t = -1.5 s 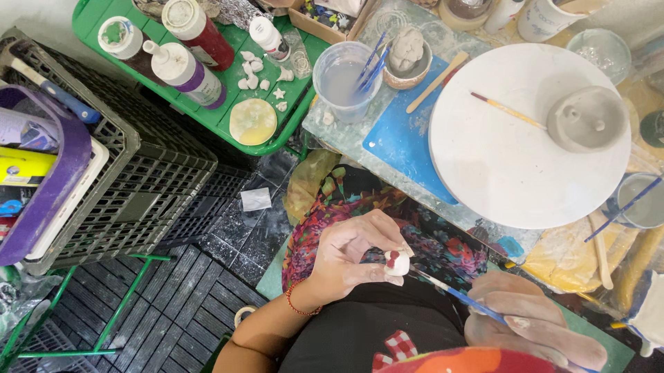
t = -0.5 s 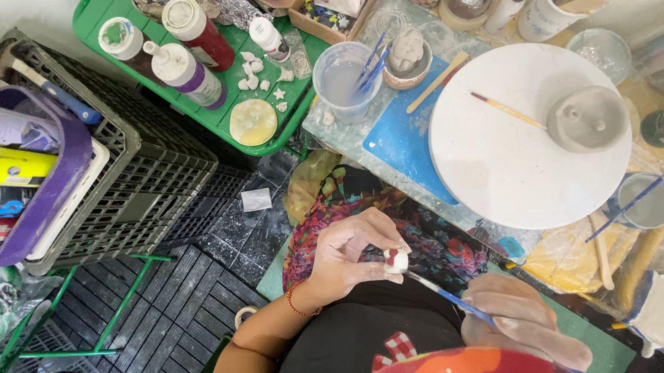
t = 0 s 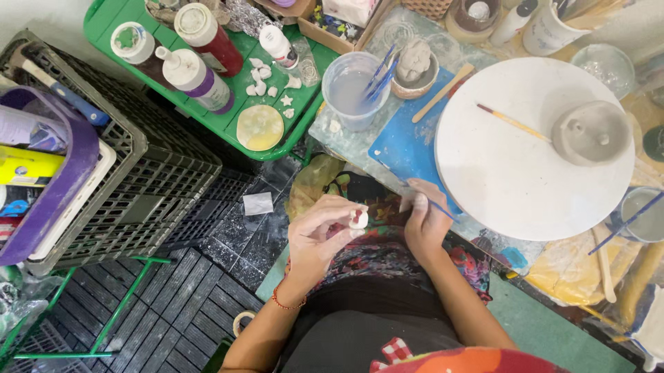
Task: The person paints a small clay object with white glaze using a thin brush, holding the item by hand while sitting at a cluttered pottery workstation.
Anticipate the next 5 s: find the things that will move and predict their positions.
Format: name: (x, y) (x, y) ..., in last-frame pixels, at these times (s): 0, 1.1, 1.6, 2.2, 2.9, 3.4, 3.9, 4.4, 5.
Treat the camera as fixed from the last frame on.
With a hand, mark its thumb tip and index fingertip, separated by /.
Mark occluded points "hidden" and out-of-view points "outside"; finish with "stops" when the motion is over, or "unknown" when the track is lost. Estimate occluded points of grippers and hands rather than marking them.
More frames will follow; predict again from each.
small white clay piece with red marking: (358, 219) (353, 205) (352, 204) (353, 204) (401, 250) (401, 258) (402, 257) (404, 258) (407, 261)
thin blue-handled paintbrush: (420, 195) (414, 179) (414, 179) (448, 204) (516, 298) (517, 297) (512, 307) (507, 312) (495, 325)
left hand: (358, 234)/(353, 213) (353, 220)/(347, 199) (355, 216)/(346, 196) (358, 220)/(347, 196) (398, 260)/(400, 235) (404, 278)/(396, 248) stops
right hand: (422, 186)/(414, 177) (410, 171)/(406, 164) (408, 170)/(405, 163) (443, 195)/(435, 188) (549, 295)/(555, 272) (540, 307)/(535, 291) (542, 324)/(543, 302) (527, 325)/(539, 305) (511, 327)/(512, 316)

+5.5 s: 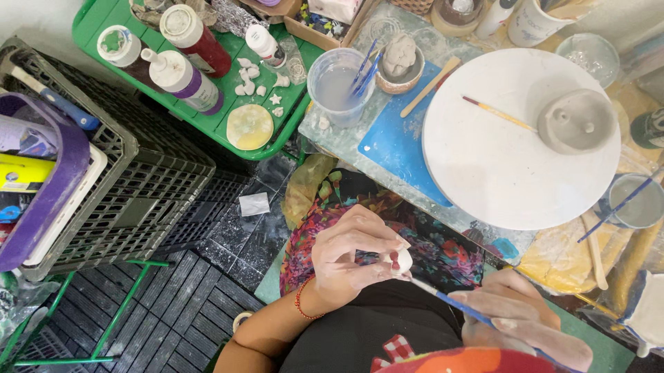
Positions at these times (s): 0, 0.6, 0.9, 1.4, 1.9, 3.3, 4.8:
small white clay piece with red marking: (402, 261) (399, 249) (396, 243) (397, 242) (398, 240) (392, 245) (391, 246)
thin blue-handled paintbrush: (486, 319) (504, 304) (507, 299) (501, 304) (507, 299) (505, 299) (499, 309)
left hand: (400, 274)/(392, 249) (397, 258)/(389, 238) (394, 251)/(389, 232) (394, 250)/(393, 227) (395, 249)/(394, 228) (391, 256)/(391, 234) (387, 259)/(393, 233)
right hand: (466, 305)/(513, 310) (524, 300)/(537, 292) (511, 305)/(520, 280) (498, 286)/(525, 285) (503, 292)/(526, 277) (509, 295)/(523, 273) (531, 307)/(542, 295)

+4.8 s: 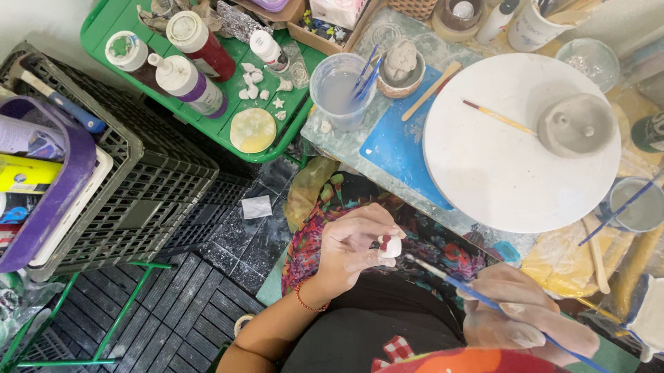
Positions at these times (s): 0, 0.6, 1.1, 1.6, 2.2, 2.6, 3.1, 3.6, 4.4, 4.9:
small white clay piece with red marking: (391, 246) (392, 261) (393, 266) (392, 260) (401, 250) (401, 247) (399, 242) stops
thin blue-handled paintbrush: (498, 308) (520, 290) (524, 281) (525, 280) (486, 318) (486, 313) (483, 311) (499, 306) (501, 306) (507, 307)
left hand: (387, 258)/(393, 234) (391, 278)/(399, 250) (383, 276)/(400, 251) (388, 268)/(397, 249) (396, 266)/(395, 241) (401, 264)/(396, 242) (401, 261)/(391, 238) stops
right hand: (529, 305)/(541, 295) (548, 290)/(540, 276) (531, 282)/(530, 262) (546, 287)/(539, 267) (499, 322)/(512, 311) (477, 287)/(487, 286) (493, 306)/(512, 302) (525, 318)/(522, 297) (509, 305)/(523, 292) (510, 312)/(522, 286)

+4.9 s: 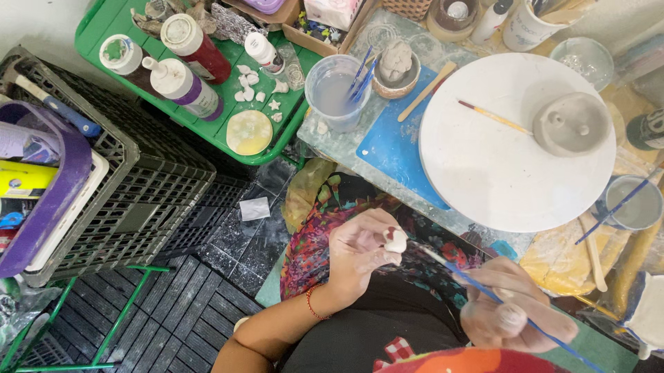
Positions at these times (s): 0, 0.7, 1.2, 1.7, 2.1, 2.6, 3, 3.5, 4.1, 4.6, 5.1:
small white clay piece with red marking: (395, 240) (419, 271) (418, 266) (423, 266) (420, 267) (428, 273) (425, 266) (408, 261) (382, 256) (346, 231) (348, 230)
thin blue-handled paintbrush: (503, 304) (485, 245) (482, 242) (469, 243) (465, 249) (466, 251) (463, 243) (456, 244) (456, 239) (414, 170) (405, 167)
left hand: (397, 257)/(389, 234) (408, 281)/(413, 259) (409, 275)/(389, 237) (417, 284)/(406, 250) (415, 278)/(406, 247) (423, 280)/(415, 255) (418, 275)/(411, 250) (402, 267)/(395, 246) (377, 268)/(370, 244) (348, 234)/(337, 221) (350, 234)/(339, 220)
right hand: (506, 308)/(517, 283) (423, 284)/(469, 281) (423, 275)/(476, 273) (430, 276)/(471, 267) (427, 278)/(464, 272) (435, 284)/(467, 277) (433, 277)/(467, 268) (413, 277)/(453, 268) (452, 248)/(439, 251) (401, 156)/(393, 153) (397, 159)/(394, 154)

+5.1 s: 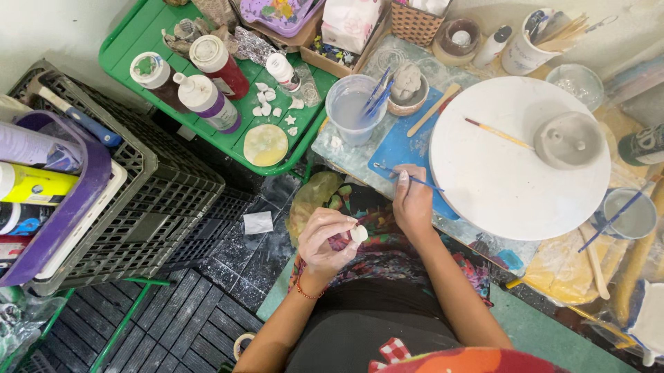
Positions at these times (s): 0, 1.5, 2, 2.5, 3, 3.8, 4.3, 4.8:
small white clay piece with red marking: (358, 233) (398, 289) (398, 284) (396, 282) (392, 278) (390, 274) (390, 270) (385, 263)
thin blue-handled paintbrush: (410, 177) (480, 327) (487, 322) (480, 316) (476, 320) (457, 311) stops
left hand: (360, 237)/(350, 223) (395, 287)/(389, 284) (398, 277)/(388, 278) (394, 283)/(386, 276) (395, 276)/(382, 266) (395, 266)/(380, 262) (393, 264)/(376, 259) (382, 263)/(373, 254)
right hand: (402, 169)/(399, 165) (463, 330)/(495, 319) (520, 341)/(489, 315) (514, 331)/(499, 306) (500, 327)/(495, 311) (470, 318)/(471, 304) (471, 313)/(485, 307) (471, 316)/(485, 309)

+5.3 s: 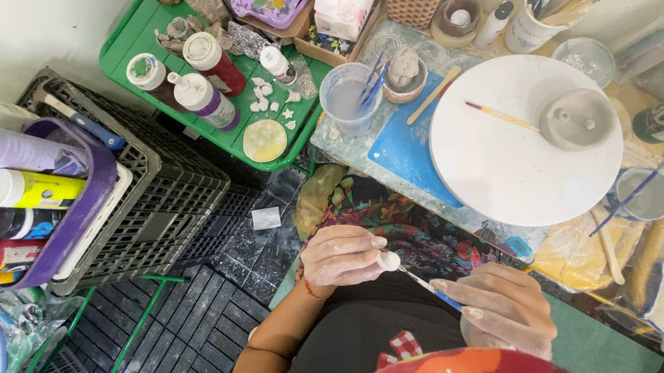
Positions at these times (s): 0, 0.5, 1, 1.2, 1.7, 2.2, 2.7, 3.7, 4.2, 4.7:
small white clay piece with red marking: (389, 260) (392, 261) (391, 260) (389, 258) (397, 269) (404, 280) (406, 286) (405, 282) (406, 277) (403, 274)
thin blue-handled paintbrush: (459, 307) (459, 305) (455, 306) (465, 310) (490, 319) (523, 312) (529, 317) (531, 317) (532, 303) (529, 312)
left hand: (389, 259)/(376, 252) (394, 259)/(379, 253) (393, 260)/(378, 252) (389, 254)/(377, 248) (392, 266)/(384, 264) (404, 277)/(401, 279) (401, 280)/(403, 287) (402, 277)/(398, 282) (395, 274)/(397, 276) (392, 269)/(396, 274)
right hand: (469, 309)/(479, 298) (455, 295)/(473, 294) (455, 303)/(475, 302) (462, 303)/(483, 301) (482, 323)/(483, 302) (521, 312)/(510, 297) (549, 333)/(525, 307) (540, 331)/(513, 301) (528, 299)/(510, 284) (523, 307)/(516, 292)

